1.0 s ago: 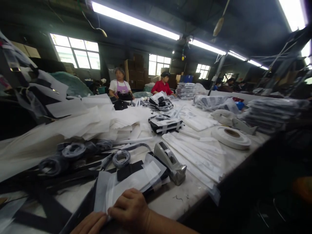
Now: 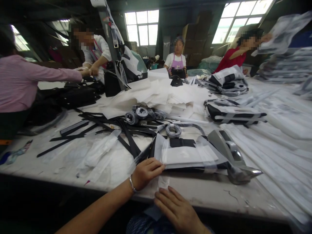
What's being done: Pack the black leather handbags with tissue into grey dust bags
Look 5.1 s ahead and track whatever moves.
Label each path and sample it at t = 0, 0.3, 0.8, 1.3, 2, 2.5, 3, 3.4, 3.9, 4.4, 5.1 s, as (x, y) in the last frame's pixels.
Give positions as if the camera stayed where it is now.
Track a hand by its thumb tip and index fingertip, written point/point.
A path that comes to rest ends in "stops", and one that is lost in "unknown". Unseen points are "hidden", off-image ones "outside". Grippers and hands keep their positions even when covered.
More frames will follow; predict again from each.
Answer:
black handbag wrapped in tissue: (186, 155) (187, 156) (187, 156) (184, 157) (185, 159) (179, 155) (182, 157) (184, 157) stops
short translucent tissue strip: (154, 211) (155, 219) (152, 217) (152, 219) (130, 233) (103, 146) hidden hidden hidden hidden hidden
long translucent tissue strip: hidden hidden hidden hidden hidden hidden (158, 205) (158, 206) (160, 205) (156, 205) (162, 192)
right hand: (165, 214)/(157, 203) (163, 218)/(156, 215) (163, 228)/(160, 229) (171, 225)/(160, 218) (141, 231)/(140, 232) (110, 143)/(111, 139) (170, 213)/(160, 205) (164, 208)/(157, 203) (166, 213)/(157, 208) (162, 220)/(154, 214) (171, 193)/(160, 191)

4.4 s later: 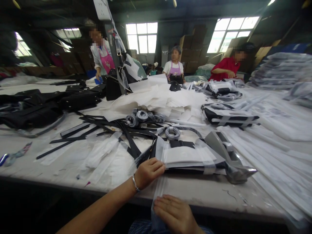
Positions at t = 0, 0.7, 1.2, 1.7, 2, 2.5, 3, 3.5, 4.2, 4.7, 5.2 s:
long translucent tissue strip: (158, 203) (164, 188) (171, 157) (172, 159) (171, 159) (170, 158) (174, 186) (173, 209) (175, 168) (167, 154) (167, 152)
left hand: (164, 169)/(166, 169) (164, 172)/(167, 171) (162, 170)/(166, 169) (166, 171)/(170, 168) (168, 169)/(173, 166) (168, 172)/(173, 169) (167, 173)/(172, 170) (168, 172)/(172, 169) (168, 170)/(171, 168) (164, 167)/(169, 163) (167, 165)/(171, 161)
right hand: (163, 216)/(155, 212) (173, 189)/(162, 187) (178, 173)/(175, 152) (181, 173)/(173, 159) (181, 172)/(174, 159) (181, 171)/(174, 160) (173, 192)/(173, 188) (183, 217)/(176, 214) (180, 164)/(173, 164) (170, 153)/(171, 156) (170, 152)/(172, 154)

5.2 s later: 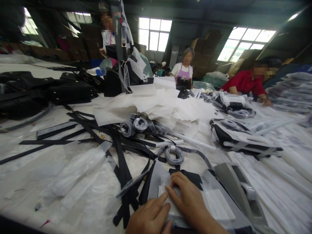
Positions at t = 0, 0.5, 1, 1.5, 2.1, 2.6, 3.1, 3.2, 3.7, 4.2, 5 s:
black handbag wrapped in tissue: (193, 198) (192, 195) (190, 195) (189, 195) (188, 196) (187, 197) (188, 198) (188, 199) (188, 199) (191, 202) (184, 193)
long translucent tissue strip: (166, 189) (167, 180) (166, 180) (164, 179) (163, 180) (165, 189) (166, 188) (166, 188) (167, 188) (167, 188) hidden
piece of clear tape: hidden hidden hidden hidden hidden hidden outside outside outside (175, 191) (164, 177)
left hand: (164, 216)/(170, 207) (169, 209)/(168, 192) (170, 210)/(169, 189) (172, 211)/(169, 189) (171, 210)/(168, 189) (164, 207)/(169, 191) (167, 209)/(169, 191) stops
right hand: (170, 187)/(172, 190) (171, 181)/(170, 174) (173, 181)/(171, 171) (173, 182)/(168, 181) (171, 181)/(164, 172) (232, 193)/(226, 181) outside/(283, 230) outside outside (183, 199)/(185, 198) (164, 179)/(166, 169)

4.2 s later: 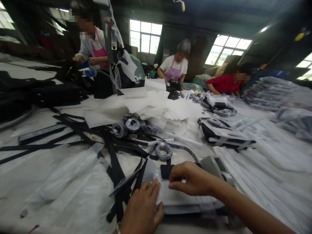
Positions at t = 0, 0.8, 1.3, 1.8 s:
black handbag wrapped in tissue: (179, 192) (174, 185) (175, 185) (175, 187)
piece of clear tape: (164, 183) (155, 173) (155, 168) (155, 171)
right hand: (171, 188)/(173, 187) (156, 174)/(158, 166) (154, 161)/(156, 160) (156, 179)/(151, 164)

